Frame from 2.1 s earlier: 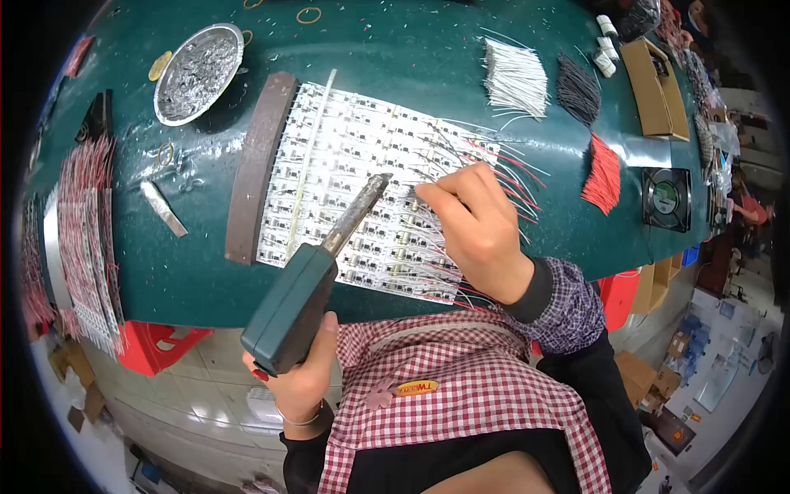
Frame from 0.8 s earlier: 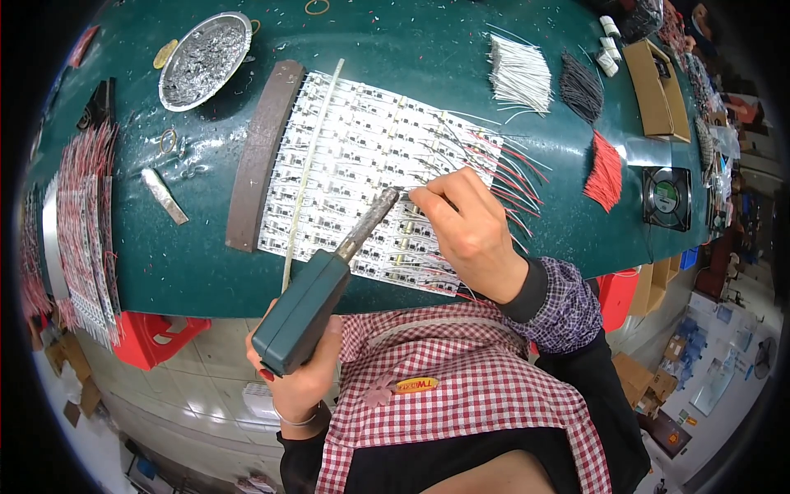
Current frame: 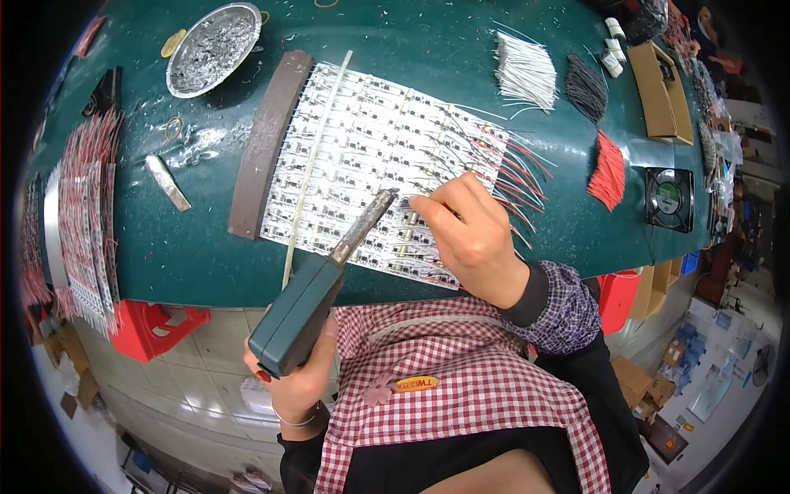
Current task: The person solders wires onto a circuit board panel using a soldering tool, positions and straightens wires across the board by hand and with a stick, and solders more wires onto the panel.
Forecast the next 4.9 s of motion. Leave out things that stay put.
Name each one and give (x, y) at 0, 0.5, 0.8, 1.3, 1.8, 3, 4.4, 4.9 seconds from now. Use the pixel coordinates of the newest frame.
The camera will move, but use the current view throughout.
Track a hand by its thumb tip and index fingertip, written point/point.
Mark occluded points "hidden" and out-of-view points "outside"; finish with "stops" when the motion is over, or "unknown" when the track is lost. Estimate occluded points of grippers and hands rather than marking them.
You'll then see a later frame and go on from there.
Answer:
dark green soldering gun: (309, 296) (321, 298) (310, 294) (301, 285) (279, 303) (316, 307) (310, 321) (316, 325)
small bunch of black wires: (406, 203) (409, 205) (405, 196) (414, 213) (396, 211) (404, 217) (398, 233) (399, 232)
left hand: (328, 325)/(302, 295) (332, 323)/(320, 310) (328, 319)/(315, 306) (334, 321)/(316, 295) (319, 333)/(289, 302) (339, 338)/(321, 316) (338, 349)/(328, 345) (335, 350)/(324, 339)
right hand: (438, 222)/(423, 203) (440, 220)/(421, 203) (435, 210)/(418, 194) (444, 220)/(426, 207) (430, 226)/(412, 214) (438, 230)/(420, 220) (432, 242)/(413, 233) (431, 243)/(413, 231)

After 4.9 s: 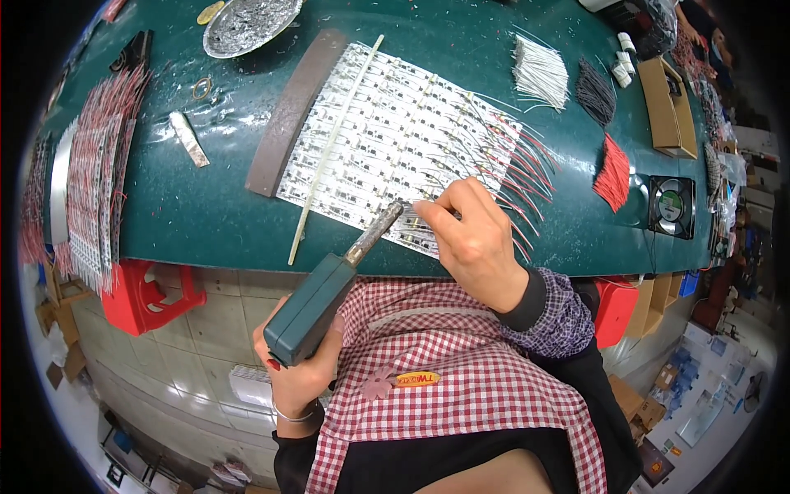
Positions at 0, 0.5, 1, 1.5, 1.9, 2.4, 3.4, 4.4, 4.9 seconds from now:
dark green soldering gun: (320, 294) (308, 299) (309, 307) (315, 307) (302, 312) (302, 318) (276, 320) (258, 285) (260, 194)
small bunch of black wires: (411, 207) (412, 210) (406, 223) (405, 222) (406, 223) (400, 235) (398, 234) (586, 82) hidden
left hand: (336, 322)/(326, 309) (330, 323)/(316, 313) (328, 332)/(317, 322) (331, 334)/(320, 324) (325, 336)/(310, 324) (324, 340)/(309, 328) (308, 344)/(285, 325) (299, 310)/(258, 281) (282, 274)/(273, 280)
right hand: (442, 222)/(425, 207) (439, 226)/(426, 211) (433, 232)/(419, 222) (435, 234)/(420, 224) (433, 235)/(420, 223) (429, 248)/(415, 237) (426, 243)/(414, 235) (592, 92)/(589, 87) (589, 166)/(590, 163)

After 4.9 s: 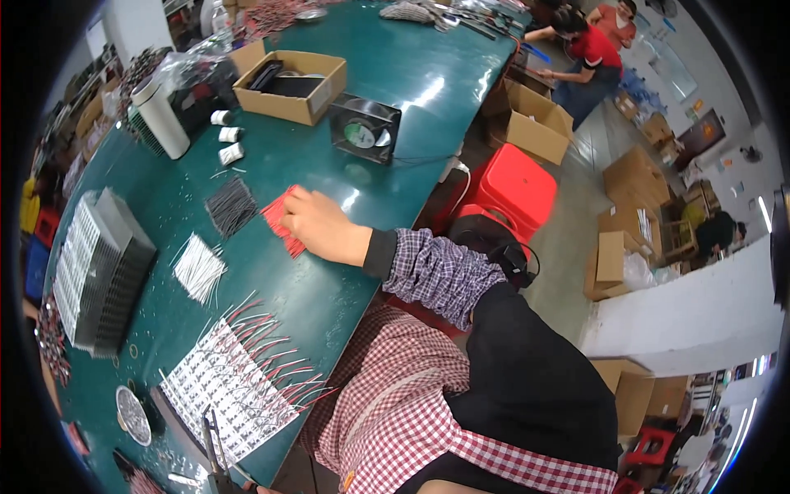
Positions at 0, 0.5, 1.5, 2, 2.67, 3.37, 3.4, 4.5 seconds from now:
dark green soldering gun: (220, 475) (216, 463) (217, 464) (224, 475) (222, 471) (238, 488) (241, 490) (203, 438)
small bunch of red wires: hidden hidden hidden (284, 210) (284, 208) hidden hidden (271, 262)
left hand: (269, 493)/outside (269, 492)/(261, 492) (265, 484)/(261, 484) (262, 482)/(253, 482) (256, 459)/(239, 458) (262, 475)/(237, 475) (264, 483)/(240, 484) (236, 409)/(228, 404)
right hand: (295, 231)/(293, 228) (290, 233)/(292, 232) (297, 225)/(299, 225) (295, 224)/(296, 225) (297, 222)/(294, 223) (290, 277)/(287, 276) (295, 281)/(293, 280) (292, 295)/(291, 289)

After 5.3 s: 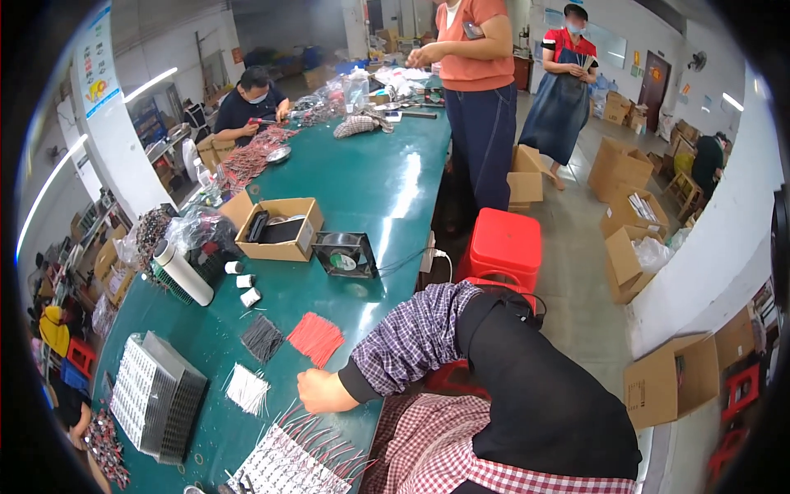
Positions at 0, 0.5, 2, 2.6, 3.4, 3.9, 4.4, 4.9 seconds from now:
dark green soldering gun: (246, 485) hidden outside outside outside outside outside outside
small bunch of red wires: (307, 372) (319, 377) hidden (313, 466) (307, 476) (303, 477) (272, 454) (272, 453)
left hand: (264, 446)/(256, 439) (259, 420)/(252, 410) outside outside outside outside outside outside
right hand: (328, 399)/(326, 396) (333, 404)/(328, 400) (325, 438)/(315, 443) (320, 454)/(310, 466) (310, 467)/(305, 475) (306, 466)/(301, 475) (284, 445)/(270, 451) (283, 441)/(267, 448)

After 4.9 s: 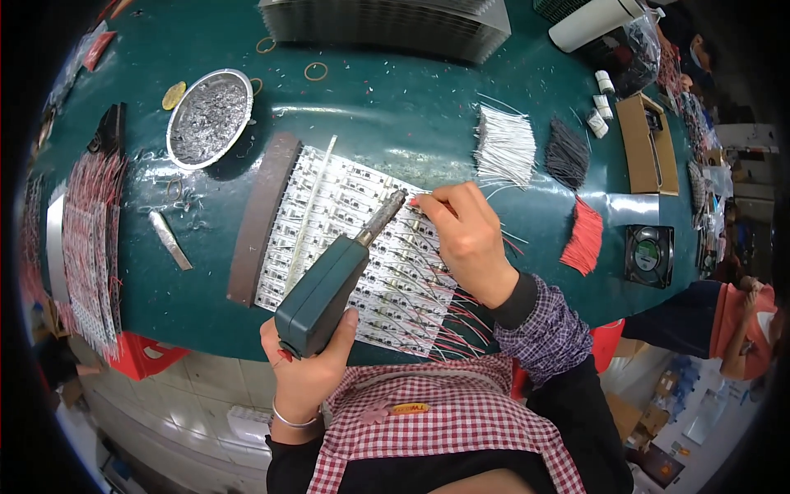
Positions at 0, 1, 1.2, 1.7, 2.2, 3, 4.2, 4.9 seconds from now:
dark green soldering gun: (331, 280) (327, 282) (313, 281) (318, 263) (178, 211) (245, 254) (256, 263) (245, 282)
left hand: (352, 319)/(331, 293) (351, 310)/(338, 297) (344, 311)/(327, 297) (350, 300)/(335, 283) (207, 226)/(202, 230) (292, 273)/(285, 251) (304, 287)/(295, 256) (288, 307)/(275, 280)
right hand: (442, 217)/(425, 198) (436, 219)/(426, 199) (434, 218)/(424, 198) (441, 215)/(428, 198) (435, 211)/(420, 204) (435, 198)/(424, 193) (436, 198)/(427, 195) (427, 199)/(419, 195)

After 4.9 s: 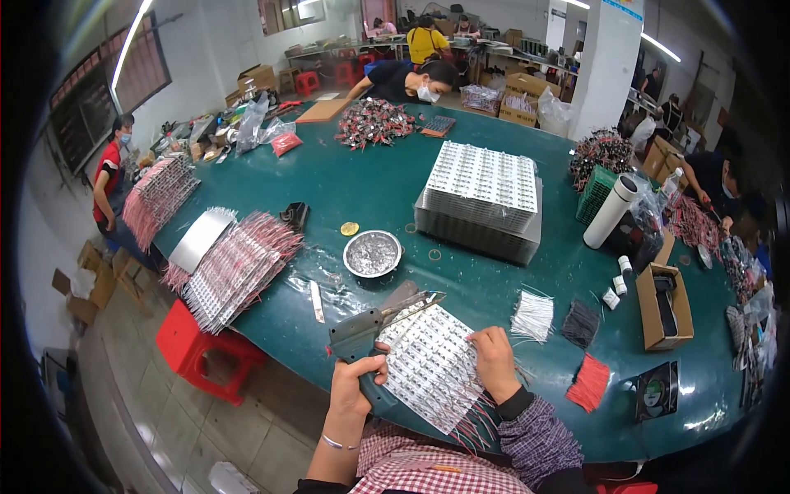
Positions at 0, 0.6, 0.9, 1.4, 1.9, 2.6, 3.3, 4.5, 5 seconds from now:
dark green soldering gun: (363, 336) (357, 340) (351, 345) (340, 347) (364, 352) (405, 354) (407, 353) (422, 361) (375, 358)
small bunch of red wires: (470, 338) (472, 339) (480, 346) (507, 378) (464, 372) (424, 387) (430, 384) (440, 400) (473, 352)
left hand: (380, 358)/(378, 345) (376, 361)/(375, 348) (368, 363)/(367, 350) (359, 367)/(358, 353) (385, 374)/(381, 360) (421, 372)/(420, 357) (425, 370)/(425, 359) (441, 390)/(435, 369) (391, 380)/(385, 359)
right hand: (479, 344)/(474, 339) (481, 345)/(476, 339) (489, 354)/(484, 348) (518, 383)/(512, 378) (474, 376)/(469, 370) (431, 388)/(427, 382) (433, 386)/(430, 381) (442, 400)/(437, 394) (482, 359)/(477, 353)

